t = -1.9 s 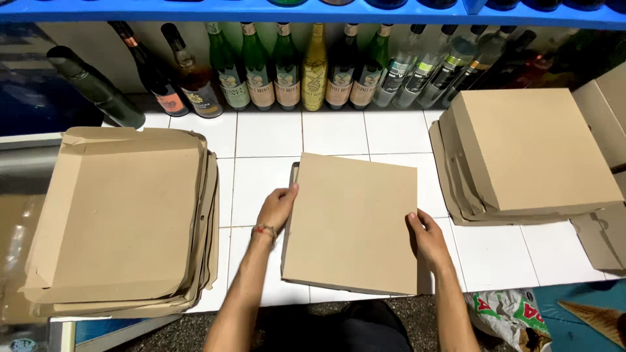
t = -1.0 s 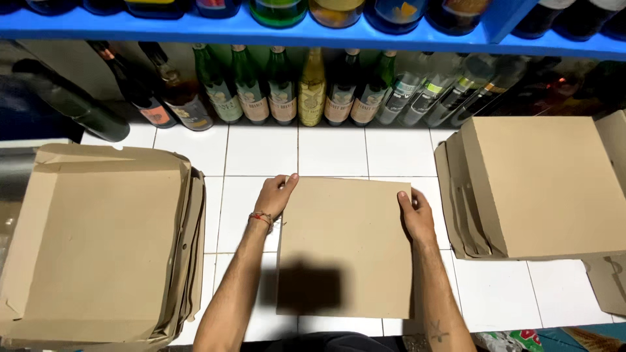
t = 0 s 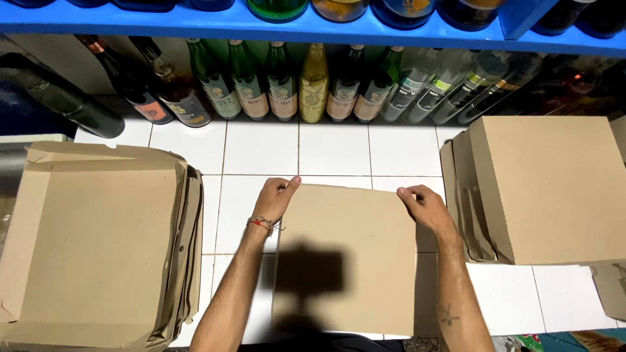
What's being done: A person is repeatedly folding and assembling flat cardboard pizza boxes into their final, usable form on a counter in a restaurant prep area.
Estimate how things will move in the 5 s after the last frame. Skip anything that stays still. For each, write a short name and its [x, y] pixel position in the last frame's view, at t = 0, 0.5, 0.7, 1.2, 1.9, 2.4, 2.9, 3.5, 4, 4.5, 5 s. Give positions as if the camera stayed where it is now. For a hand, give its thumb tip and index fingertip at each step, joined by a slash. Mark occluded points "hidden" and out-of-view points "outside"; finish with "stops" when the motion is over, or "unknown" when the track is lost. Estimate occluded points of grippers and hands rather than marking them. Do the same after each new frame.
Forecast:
closed cardboard pizza box: [345, 257] [338, 247] [340, 244] [339, 242] [344, 238] [343, 242] [344, 240] [341, 242] [336, 247] stops
left hand: [299, 180]/[293, 191] [293, 167]/[287, 183] [289, 166]/[286, 180] [282, 171]/[280, 178] [281, 175]/[281, 183] [282, 176]/[281, 184] [280, 172]/[278, 181] [282, 178]/[278, 188] [277, 193]/[266, 192] [278, 276]/[272, 268] [263, 276]/[264, 267]
right hand: [397, 189]/[403, 194] [395, 183]/[395, 185] [392, 179]/[396, 183] [403, 176]/[403, 165] [401, 172]/[399, 171] [404, 174]/[401, 172] [404, 166]/[398, 170] [392, 178]/[397, 182] [387, 203]/[402, 205] [393, 271]/[407, 269] [414, 271]/[404, 264]

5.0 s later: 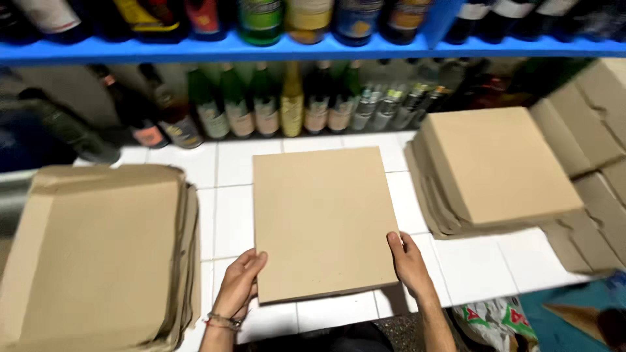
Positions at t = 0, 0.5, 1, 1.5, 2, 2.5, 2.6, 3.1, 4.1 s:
closed cardboard pizza box: [324, 221] [412, 194] [495, 163] [496, 163] [489, 163] [492, 167] stops
cardboard pizza box tray: [93, 256] [93, 256] [93, 256] [93, 256] [93, 256] [93, 256] [93, 256] [93, 256] [109, 254]
left hand: [265, 253]/[264, 251] [361, 216]/[363, 211] [489, 171]/[471, 175] [516, 175]/[471, 177] [460, 167]/[443, 171] [455, 184]/[438, 184] [440, 193]/[426, 192] [377, 250]/[381, 243] outside
right hand: [393, 233]/[385, 234] [521, 251]/[515, 226] [611, 203]/[605, 203] [606, 198]/[600, 204] [625, 204]/[579, 202] [624, 234]/[583, 228] [614, 240]/[574, 232] [399, 271]/[386, 265] [152, 333]/[142, 327]

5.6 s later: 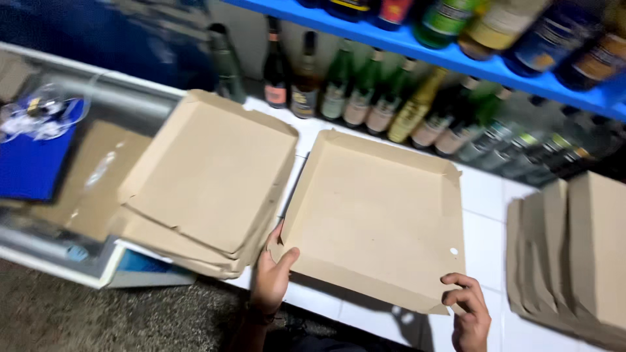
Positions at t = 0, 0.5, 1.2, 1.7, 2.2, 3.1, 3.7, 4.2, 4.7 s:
cardboard pizza box tray: [377, 220] [410, 242] [400, 242] [402, 238] [402, 237] [399, 240] [403, 238] [404, 247] [411, 248]
left hand: [296, 249]/[284, 222] [337, 267]/[333, 252] [351, 181]/[345, 172] [348, 171]/[353, 169] [348, 174]/[354, 173] [354, 172]/[358, 177] [394, 183]/[402, 169] [452, 201]/[465, 198] [453, 196]/[459, 206]
right hand: [469, 315]/[443, 303] [453, 314]/[456, 304] [398, 218]/[402, 211] [370, 179]/[369, 170] [370, 183]/[368, 174] [370, 186]/[369, 172] [454, 225]/[459, 223] [464, 215]/[464, 209] [440, 224]/[442, 220]

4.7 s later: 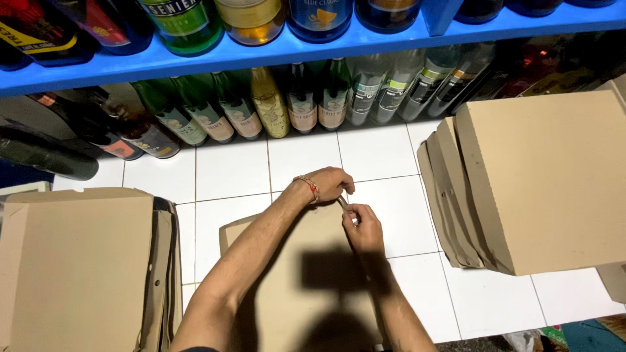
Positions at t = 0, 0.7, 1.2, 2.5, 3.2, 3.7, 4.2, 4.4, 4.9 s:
cardboard pizza box tray: [303, 279] [294, 289] [293, 289] [299, 285] [280, 248] [305, 270] [311, 265] [308, 266] [307, 266]
left hand: [337, 190]/[349, 196] [326, 202]/[333, 209] [324, 199]/[330, 205] [261, 242]/[264, 233] [256, 342]/outside [243, 285]/[233, 265] [242, 234]/[242, 219] [243, 224]/[241, 211] [236, 208]/[238, 206]
right hand: [345, 216]/[347, 209] [338, 232]/[330, 219] [337, 232]/[330, 218] [354, 236]/[352, 228] [339, 292]/[339, 277] outside/[270, 346] [273, 242]/[269, 228] [264, 206]/[260, 185] [261, 206]/[257, 202]

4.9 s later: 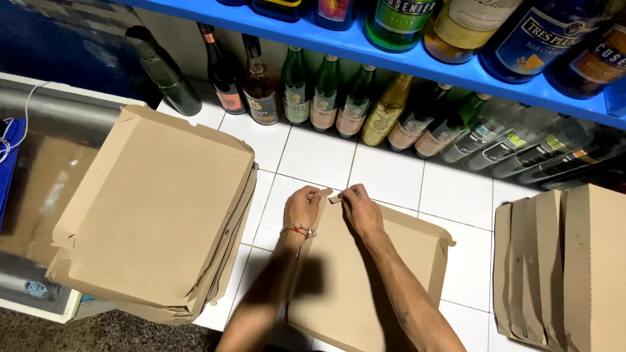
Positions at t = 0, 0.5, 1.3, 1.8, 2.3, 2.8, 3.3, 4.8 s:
cardboard pizza box tray: [368, 276] [369, 281] [376, 283] [381, 282] [387, 288] [383, 290] [381, 290] [380, 299]
left hand: [320, 196]/[321, 195] [324, 199]/[327, 198] [329, 202]/[335, 205] [357, 207]/[356, 199] [437, 219]/[449, 222] [430, 224]/[430, 226] [431, 223]/[430, 226] [324, 261]/[310, 257]
right hand: [343, 203]/[341, 198] [345, 210]/[339, 205] [352, 207]/[348, 201] [447, 253]/[465, 247] [442, 246]/[442, 236] [434, 248]/[431, 242] [435, 249]/[432, 243] [438, 303]/[439, 302]

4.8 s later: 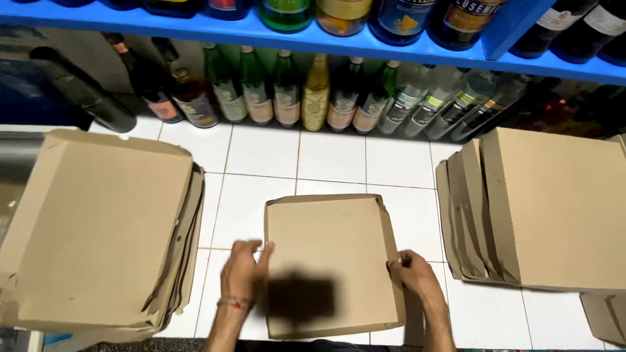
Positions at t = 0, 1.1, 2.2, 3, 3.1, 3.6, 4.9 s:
cardboard pizza box tray: [331, 265] [302, 262] [302, 262] hidden hidden hidden hidden
cardboard pizza box tray: [100, 227] [112, 214] [205, 241] [330, 237] [330, 236] [324, 245] [327, 257]
left hand: [274, 242]/[264, 243] [151, 277]/[157, 271] outside [236, 242]/[234, 221] [246, 225]/[241, 207] [254, 200]/[252, 186] [257, 206]/[266, 187]
right hand: [390, 260]/[393, 259] [253, 319]/[260, 296] [283, 249]/[280, 230] [396, 288]/[397, 260] [396, 286]/[395, 259] [368, 220]/[368, 211] [278, 163]/[276, 163]

